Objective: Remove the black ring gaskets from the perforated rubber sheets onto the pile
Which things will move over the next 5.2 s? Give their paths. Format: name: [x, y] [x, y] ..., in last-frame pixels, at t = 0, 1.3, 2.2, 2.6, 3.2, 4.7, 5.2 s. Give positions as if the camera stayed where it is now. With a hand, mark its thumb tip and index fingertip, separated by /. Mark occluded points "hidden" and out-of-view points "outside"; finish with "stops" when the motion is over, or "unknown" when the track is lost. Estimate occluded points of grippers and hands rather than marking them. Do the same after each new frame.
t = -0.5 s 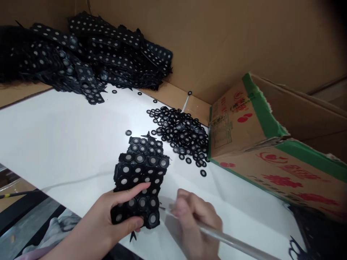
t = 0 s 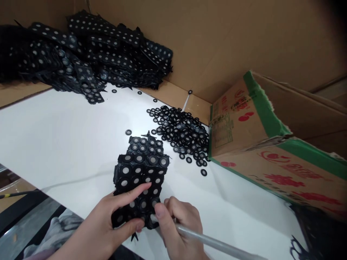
craft knife with white wrapped handle: [205, 240] [215, 239] [215, 245] [221, 243] [196, 252] [197, 252] [188, 252]
left hand: [142, 216]/[149, 183] [144, 223]/[148, 199] [146, 213]/[145, 207] [143, 224]/[143, 213] [148, 214]/[144, 210] [148, 205]/[151, 204] [147, 220]/[151, 198]
right hand: [156, 202]/[172, 231] [158, 207]/[172, 234] [163, 202]/[177, 236] [163, 202]/[182, 234] [162, 207]/[175, 243] [161, 213]/[176, 242] [162, 214]/[172, 249]

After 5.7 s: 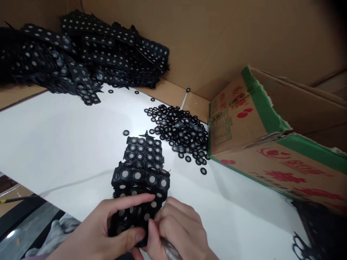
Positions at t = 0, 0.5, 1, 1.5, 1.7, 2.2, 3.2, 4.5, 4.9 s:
black perforated rubber sheet: [140, 189] [141, 190] [135, 185] [138, 186] [141, 190] [137, 186] hidden [134, 184] [133, 190]
craft knife with white wrapped handle: [172, 252] [158, 257] [187, 246] [170, 246] [163, 247] [210, 243] [196, 254] [252, 234] [209, 223]
left hand: [146, 222]/[148, 197] [140, 232]/[142, 202] [138, 210]/[141, 198] [139, 213]/[142, 196] [139, 219]/[147, 201] [139, 207]/[139, 197] unknown
right hand: [157, 216]/[159, 254] [136, 224]/[153, 248] [159, 212]/[164, 239] [154, 210]/[153, 234] [150, 207]/[153, 234] [181, 208]/[184, 244] [166, 208]/[169, 247] [245, 223]/[202, 206] [176, 179]/[169, 187]

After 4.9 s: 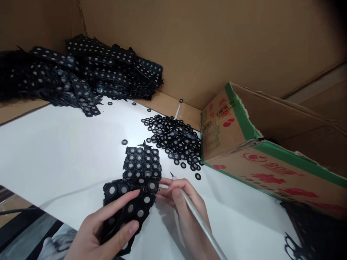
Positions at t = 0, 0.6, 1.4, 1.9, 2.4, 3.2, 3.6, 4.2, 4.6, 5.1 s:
black perforated rubber sheet: [133, 196] [138, 197] [141, 199] [139, 203] [147, 201] [145, 189] [140, 195] [138, 200] stops
craft knife with white wrapped handle: [202, 223] [183, 235] [199, 220] [189, 229] [187, 233] [180, 230] [182, 224] [184, 236] [179, 237] [179, 238]
left hand: [136, 214]/[136, 191] [129, 196]/[131, 169] [148, 204]/[156, 188] unknown
right hand: [172, 184]/[166, 193] [149, 215]/[170, 218] [177, 208]/[168, 197] [158, 211]/[166, 224] [157, 218]/[162, 232] [147, 214]/[162, 222] [153, 207]/[165, 213] [159, 220]/[155, 222] [153, 223]/[156, 230] [154, 225]/[157, 230]

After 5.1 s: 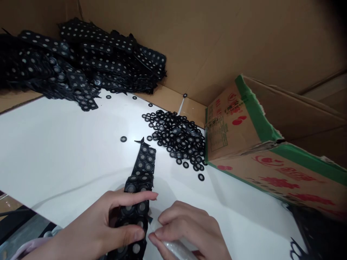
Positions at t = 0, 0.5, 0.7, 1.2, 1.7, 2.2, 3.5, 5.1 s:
black perforated rubber sheet: [137, 204] [142, 197] [145, 198] [136, 199] [138, 199] [140, 198] [142, 203] [136, 191]
craft knife with white wrapped handle: [181, 251] [167, 251] [161, 248] [171, 244] [183, 239] [181, 241] [195, 240] [186, 237]
left hand: [144, 227]/[149, 194] [146, 231]/[156, 202] [151, 229]/[162, 204] [144, 223]/[151, 192] [141, 198]/[147, 188] [139, 202]/[143, 184] [129, 188]/[132, 167] [138, 220]/[149, 178]
right hand: [152, 234]/[156, 240] [147, 238]/[149, 241] [153, 230]/[150, 239] unknown

